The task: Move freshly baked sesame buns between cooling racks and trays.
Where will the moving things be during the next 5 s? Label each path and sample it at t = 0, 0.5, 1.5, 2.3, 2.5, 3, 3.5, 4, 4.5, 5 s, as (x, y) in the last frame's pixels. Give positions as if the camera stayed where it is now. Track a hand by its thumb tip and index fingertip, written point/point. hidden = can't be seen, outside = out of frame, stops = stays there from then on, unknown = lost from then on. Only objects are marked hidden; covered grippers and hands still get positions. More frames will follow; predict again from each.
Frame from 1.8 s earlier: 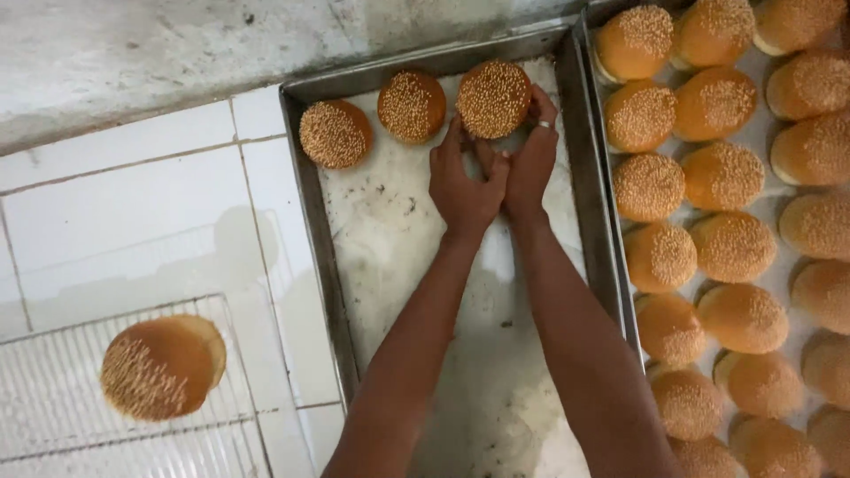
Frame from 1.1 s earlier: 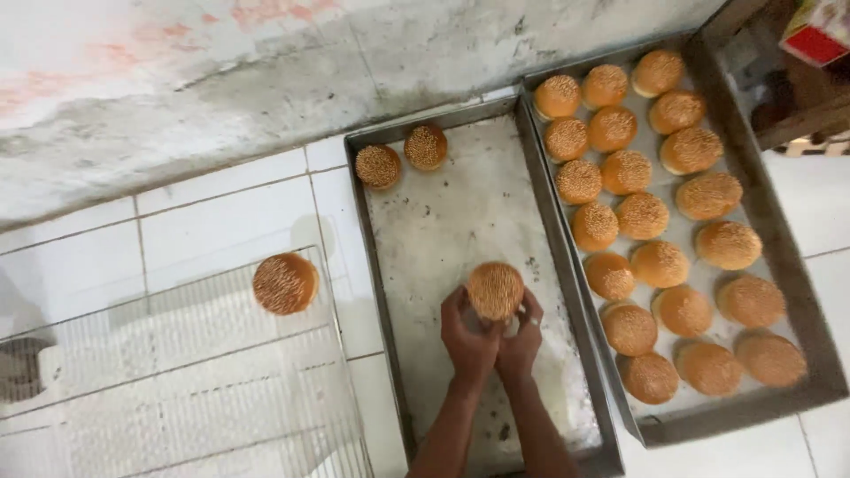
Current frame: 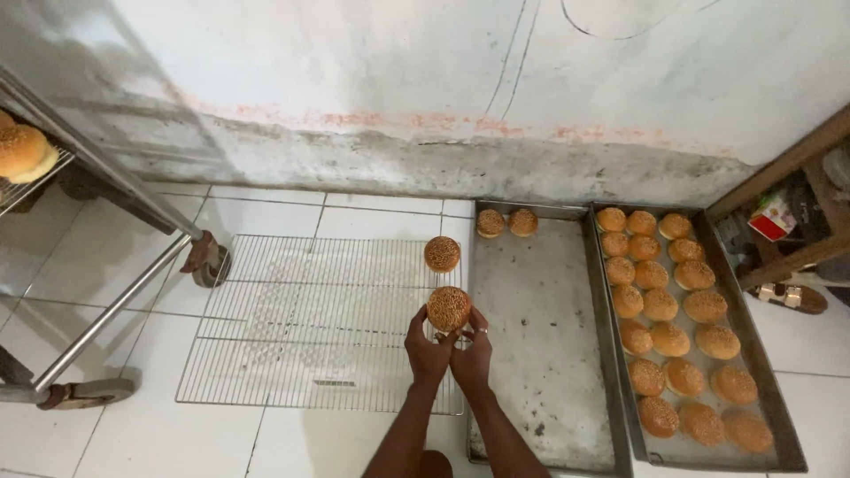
sesame bun: (448, 308) (438, 291) (429, 294) stops
sesame bun: (523, 223) (523, 223) (523, 223) (523, 223) (523, 223) (523, 223) (523, 223) (523, 223) (514, 208) (516, 211)
left hand: (458, 330)/(426, 305) (450, 312)/(424, 288) (446, 326)/(412, 300) (516, 432)/(497, 396) (541, 449)/(521, 408) (545, 393)/(526, 361) (513, 321)/(497, 301) (514, 255)/(496, 233) (510, 239)/(492, 221) (512, 240)/(495, 223)
right hand: (440, 334)/(470, 305) (436, 322)/(458, 290) (445, 332)/(474, 300) (520, 434)/(562, 401) (538, 443)/(579, 410) (539, 388)/(576, 361) (509, 316)/(537, 302) (508, 251)/(534, 233) (505, 236)/(524, 215) (509, 237)/(525, 218)

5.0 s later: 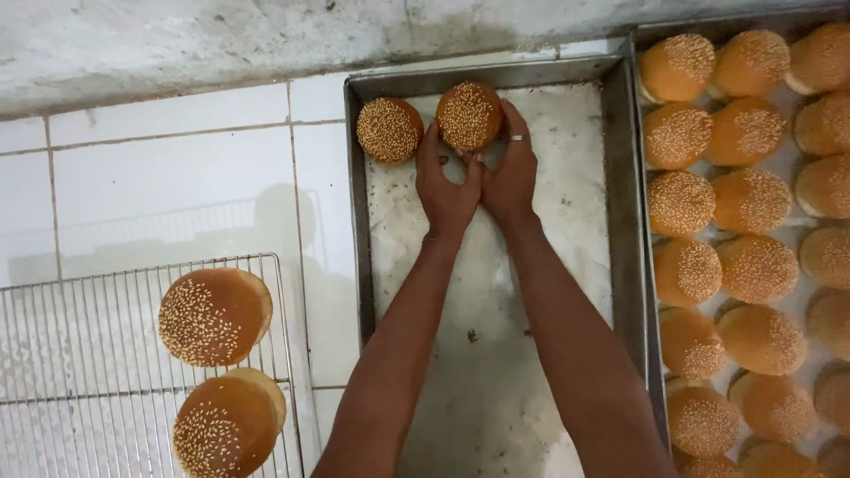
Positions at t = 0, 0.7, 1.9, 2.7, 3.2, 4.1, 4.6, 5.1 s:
sesame bun: (469, 116) (496, 342) outside outside outside outside stops
left hand: (476, 153)/(435, 117) (491, 355)/(454, 315) outside outside outside outside outside outside
right hand: (470, 148)/(505, 100) (493, 348)/(537, 316) outside outside outside outside outside outside

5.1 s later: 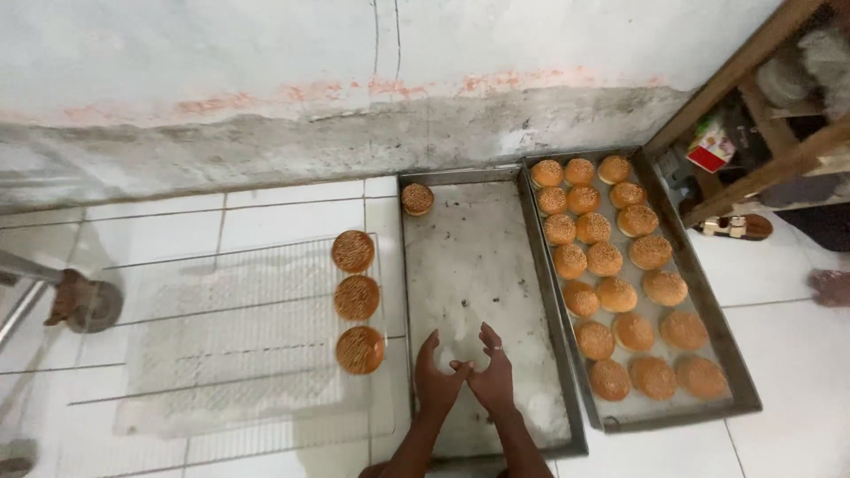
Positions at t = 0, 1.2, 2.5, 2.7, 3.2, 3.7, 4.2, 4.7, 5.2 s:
sesame bun: (417, 199) (410, 208) (437, 241) (455, 275) (467, 354) (396, 402) (381, 399) (382, 411) (388, 400)
left hand: (471, 362)/(436, 330) (420, 236)/(394, 223) (439, 259)/(422, 248) (457, 293)/(437, 278) (482, 384)/(440, 357) (414, 424)/(369, 405) (399, 418)/(358, 396) (398, 437)/(355, 408) (371, 461)/(329, 427)
right hand: (452, 362)/(484, 323) (413, 236)/(428, 206) (441, 256)/(451, 240) (462, 296)/(473, 281) (481, 373)/(495, 357) (390, 429)/(424, 394) (382, 439)/(406, 398) (384, 461)/(410, 414) (386, 449)/(418, 407)

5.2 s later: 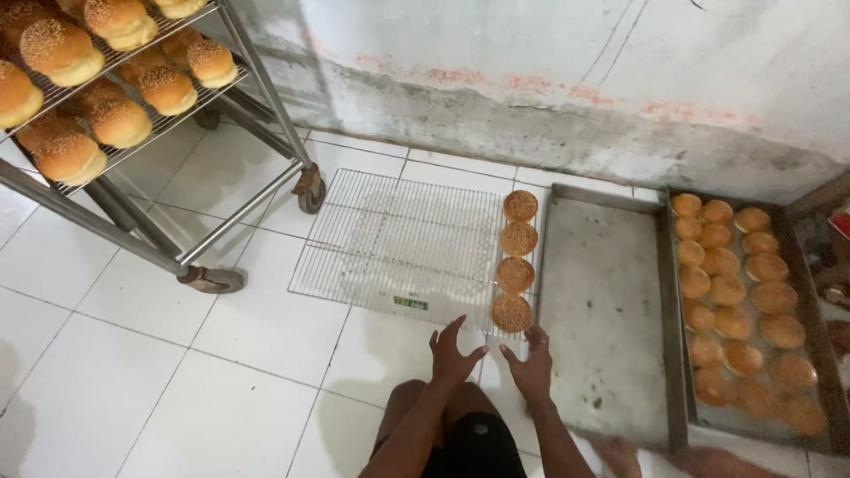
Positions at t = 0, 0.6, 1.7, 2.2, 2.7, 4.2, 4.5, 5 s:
left hand: (487, 351)/(462, 316) (500, 333)/(484, 296) (501, 346)/(491, 294) (496, 309)/(491, 273) (506, 286)/(494, 257) (496, 337)/(487, 301) (498, 337)/(484, 301) (508, 357)/(494, 322)
right hand: (502, 345)/(533, 325) (494, 327)/(532, 307) (522, 335)/(544, 304) (536, 292)/(538, 282) (541, 281)/(545, 270) (500, 333)/(528, 307) (509, 340)/(543, 314) (525, 364)/(559, 344)

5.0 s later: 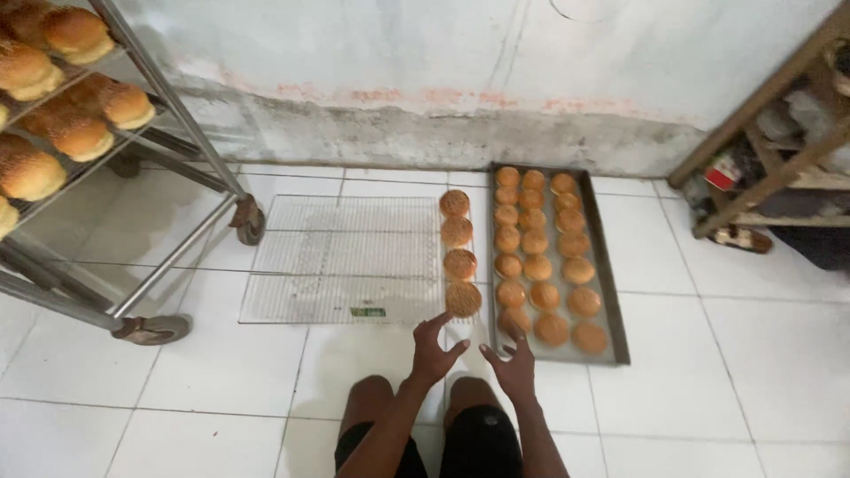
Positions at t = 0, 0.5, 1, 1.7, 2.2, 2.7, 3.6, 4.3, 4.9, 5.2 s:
sesame bun: (514, 321) (514, 321) (514, 321) (514, 321) (514, 321) (513, 322) (514, 326) (546, 318) (529, 351) (501, 381)
left hand: (467, 344)/(449, 314) (503, 393)/(488, 354) (523, 411)/(507, 369) (520, 384)/(506, 347) (496, 363)/(499, 335) (506, 353)/(501, 319) (510, 342)/(501, 313) (540, 343)/(522, 310) (523, 376)/(501, 340) (496, 403)/(474, 366)
right hand: (482, 346)/(509, 323) (506, 386)/(534, 358) (524, 396)/(548, 367) (520, 367)/(541, 345) (514, 354)/(530, 333) (503, 349)/(528, 325) (512, 345)/(528, 334) (539, 343)/(569, 318) (519, 376)/(554, 341) (490, 405)/(528, 365)

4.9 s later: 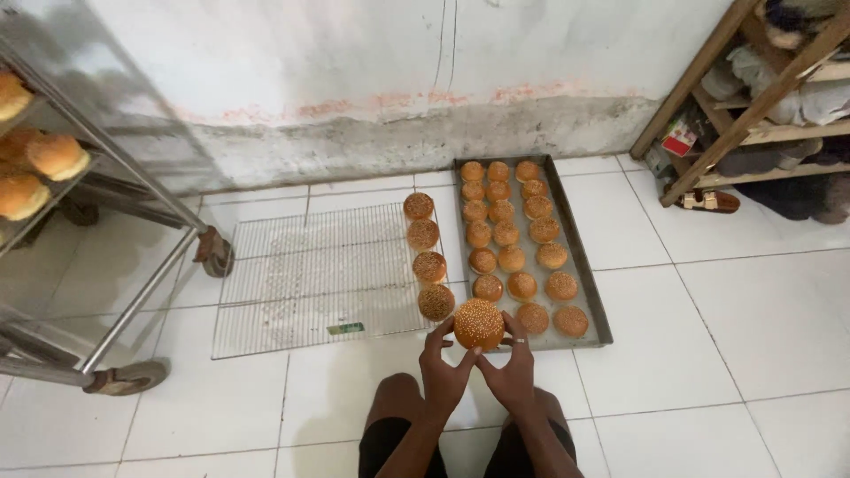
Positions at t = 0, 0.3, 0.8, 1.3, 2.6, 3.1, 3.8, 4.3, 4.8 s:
sesame bun: (478, 324) (453, 351) (409, 366) (385, 315) (374, 212) stops
left hand: (478, 349)/(453, 318) (453, 379)/(428, 347) (407, 396)/(379, 367) (385, 335)/(360, 312) (379, 220)/(358, 201) (379, 218)/(357, 201) (374, 219)/(349, 204) (380, 258)/(362, 239) (407, 303)/(393, 274)
right hand: (474, 350)/(504, 312) (447, 381)/(480, 338) (406, 397)/(435, 348) (382, 340)/(407, 297) (381, 234)/(383, 211) (380, 231)/(391, 209) (384, 245)/(390, 237) (387, 263)/(400, 243) (439, 303)/(455, 278)

